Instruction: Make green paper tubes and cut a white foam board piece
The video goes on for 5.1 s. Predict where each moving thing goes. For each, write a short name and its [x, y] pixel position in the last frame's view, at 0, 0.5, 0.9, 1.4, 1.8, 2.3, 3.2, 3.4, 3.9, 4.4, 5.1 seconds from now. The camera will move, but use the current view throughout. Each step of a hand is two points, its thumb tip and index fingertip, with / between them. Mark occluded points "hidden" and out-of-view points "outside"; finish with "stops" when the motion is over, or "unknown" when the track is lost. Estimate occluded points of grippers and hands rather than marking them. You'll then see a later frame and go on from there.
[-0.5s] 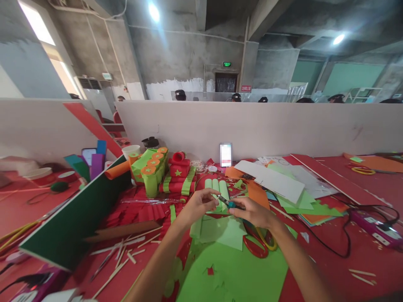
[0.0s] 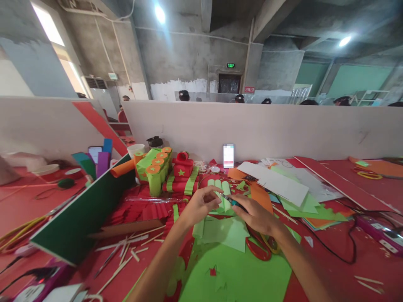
teal-handled cutting pliers: [233, 202] [230, 207] [230, 207] [229, 206] [230, 206] [231, 207] [242, 214] [242, 215] [241, 213] [232, 206] [233, 207]
small wooden stick: [220, 194] [217, 195] [217, 194] [217, 195] [218, 195] [223, 197] [236, 206] [235, 206] [233, 204] [226, 198] [225, 197]
left hand: [225, 200]/[225, 194] [222, 197]/[222, 191] [222, 197]/[222, 192] [222, 197]/[222, 192] [222, 199]/[222, 193] [226, 201]/[227, 192] [241, 220]/[240, 198] [241, 219]/[239, 198] [238, 215]/[238, 196] [228, 205]/[230, 190] [228, 205]/[230, 194]
right hand: [232, 208]/[224, 194] [231, 204]/[225, 199] [232, 206]/[226, 199] [232, 206]/[225, 200] [232, 205]/[226, 200] [237, 204]/[225, 198] [245, 212]/[231, 206] [246, 211]/[232, 205] [244, 211]/[232, 203] [238, 205]/[229, 196] [239, 206]/[225, 198]

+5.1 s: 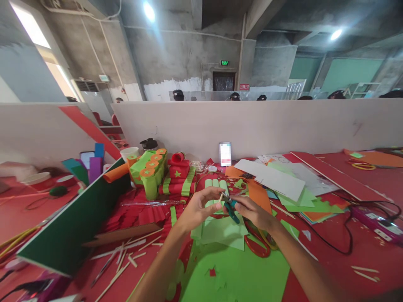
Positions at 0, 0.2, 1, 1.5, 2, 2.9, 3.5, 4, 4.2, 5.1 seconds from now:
teal-handled cutting pliers: [230, 206] [230, 206] [231, 205] [227, 203] [224, 198] [227, 198] [228, 198] [230, 194] [234, 190] [273, 224]
small wooden stick: [221, 197] [221, 197] [220, 198] [217, 197] [213, 193] [215, 194] [216, 195] hidden hidden hidden
left hand: [224, 205]/[226, 193] [225, 205]/[226, 193] [222, 205]/[225, 192] [219, 203]/[221, 194] [214, 196]/[213, 185] [216, 199]/[220, 191] [212, 208]/[223, 193] [214, 197]/[218, 187] [214, 199]/[218, 190] [219, 198]/[217, 203]
right hand: [235, 205]/[222, 198] [235, 205]/[222, 198] [233, 205]/[221, 199] [225, 208]/[220, 198] [219, 199]/[224, 202] [220, 201]/[226, 200] [223, 199]/[227, 200] [226, 195]/[229, 195] [230, 191]/[232, 187] [262, 212]/[264, 207]

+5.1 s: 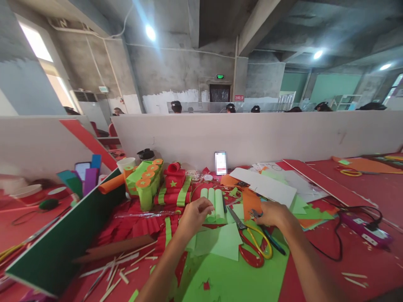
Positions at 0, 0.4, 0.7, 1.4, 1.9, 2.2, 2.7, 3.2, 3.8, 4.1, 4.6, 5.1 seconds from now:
teal-handled cutting pliers: [266, 232] [275, 223] stops
small wooden stick: hidden [215, 208] [217, 206] [223, 200] hidden hidden hidden hidden hidden hidden hidden hidden
white foam board piece: [264, 186] [264, 186] [264, 186] [264, 186] [263, 184] [261, 183] [263, 166] [211, 171] [222, 165] [220, 165] [223, 167] [226, 171]
left hand: [213, 207]/[212, 212] [217, 210]/[215, 213] [217, 207]/[218, 206] [219, 213]/[224, 201] [217, 212]/[224, 205] [218, 212]/[225, 208] [226, 215]/[229, 210] [212, 200]/[208, 191] [214, 203]/[212, 192] [214, 205]/[213, 193] [219, 209]/[219, 196] [219, 212]/[219, 196]
right hand: [256, 220]/[259, 215] [218, 216]/[218, 217] [218, 208]/[217, 213] [225, 199]/[224, 203] [276, 192]/[276, 194] [279, 185]/[278, 188] [293, 176]/[290, 176] [223, 210]/[220, 210] [218, 208]/[217, 211] stops

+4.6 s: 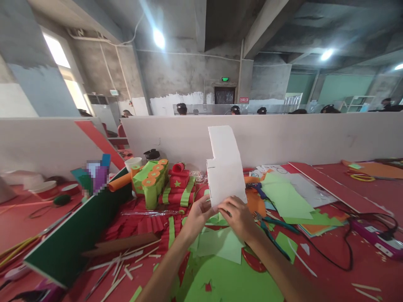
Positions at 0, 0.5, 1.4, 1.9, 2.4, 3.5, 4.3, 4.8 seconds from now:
white foam board piece: [226, 168] [229, 172] [232, 171] [231, 171] [229, 170] [212, 159] [211, 159] [215, 163]
dark gray-blue pen: [229, 205] [229, 205] [229, 205] [229, 205] [229, 205] [229, 205] [237, 198] [242, 193]
left hand: [222, 210]/[222, 197] [222, 213]/[222, 197] [221, 208]/[222, 197] [220, 209]/[220, 199] [219, 206]/[218, 197] [205, 196]/[203, 188] [206, 196]/[204, 189] [210, 199]/[209, 192]
right hand: [219, 209]/[217, 211] [219, 210]/[218, 211] [220, 209]/[218, 210] [221, 209]/[220, 210] [231, 201]/[229, 203] [248, 199]/[246, 200] unknown

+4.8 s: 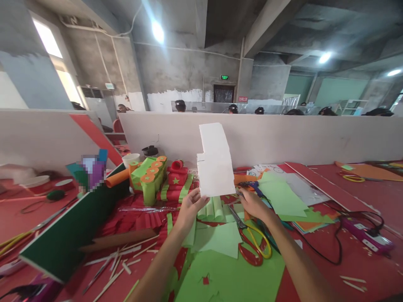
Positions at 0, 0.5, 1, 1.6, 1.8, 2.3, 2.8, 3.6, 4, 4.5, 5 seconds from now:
white foam board piece: [215, 161] [219, 165] [221, 165] [225, 167] [224, 167] [224, 166] [225, 167] [225, 168] [225, 168] [229, 169] [264, 167]
dark gray-blue pen: [241, 191] [241, 194] [261, 187] [241, 193] [235, 203] [230, 206] [230, 207] [230, 207] [230, 206] [255, 192] [284, 187]
left hand: [209, 196]/[208, 189] [211, 198]/[209, 191] [213, 200]/[211, 192] [217, 202]/[215, 194] [216, 201]/[215, 194] [217, 202]/[216, 194] [217, 203]/[216, 195] [218, 203]/[216, 194] [218, 203]/[217, 195] [219, 204]/[218, 196] [229, 189]/[231, 183]
right hand: [241, 196]/[237, 193] [241, 203]/[238, 203] [257, 188]/[252, 182] [232, 195]/[226, 191] [226, 202]/[221, 200] [223, 206]/[221, 205] [223, 206]/[220, 205] [223, 207]/[221, 207] [223, 207]/[221, 208] [245, 186]/[248, 186] [271, 179]/[277, 183]

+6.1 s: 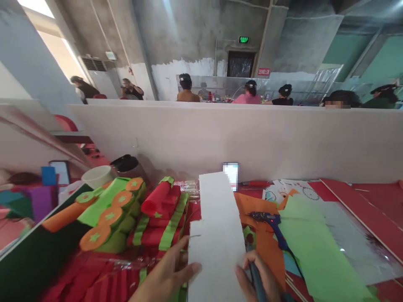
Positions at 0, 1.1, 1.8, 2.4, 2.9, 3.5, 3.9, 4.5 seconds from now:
white foam board piece: [217, 239] [206, 245] stops
dark gray-blue pen: [256, 279] outside outside outside outside outside outside outside
left hand: [200, 261]/[205, 235] [191, 269]/[191, 256] [190, 268]/[191, 255] [190, 268]/[190, 255] [190, 270]/[190, 258] stops
right hand: [234, 267]/[244, 274] outside outside outside outside outside outside outside

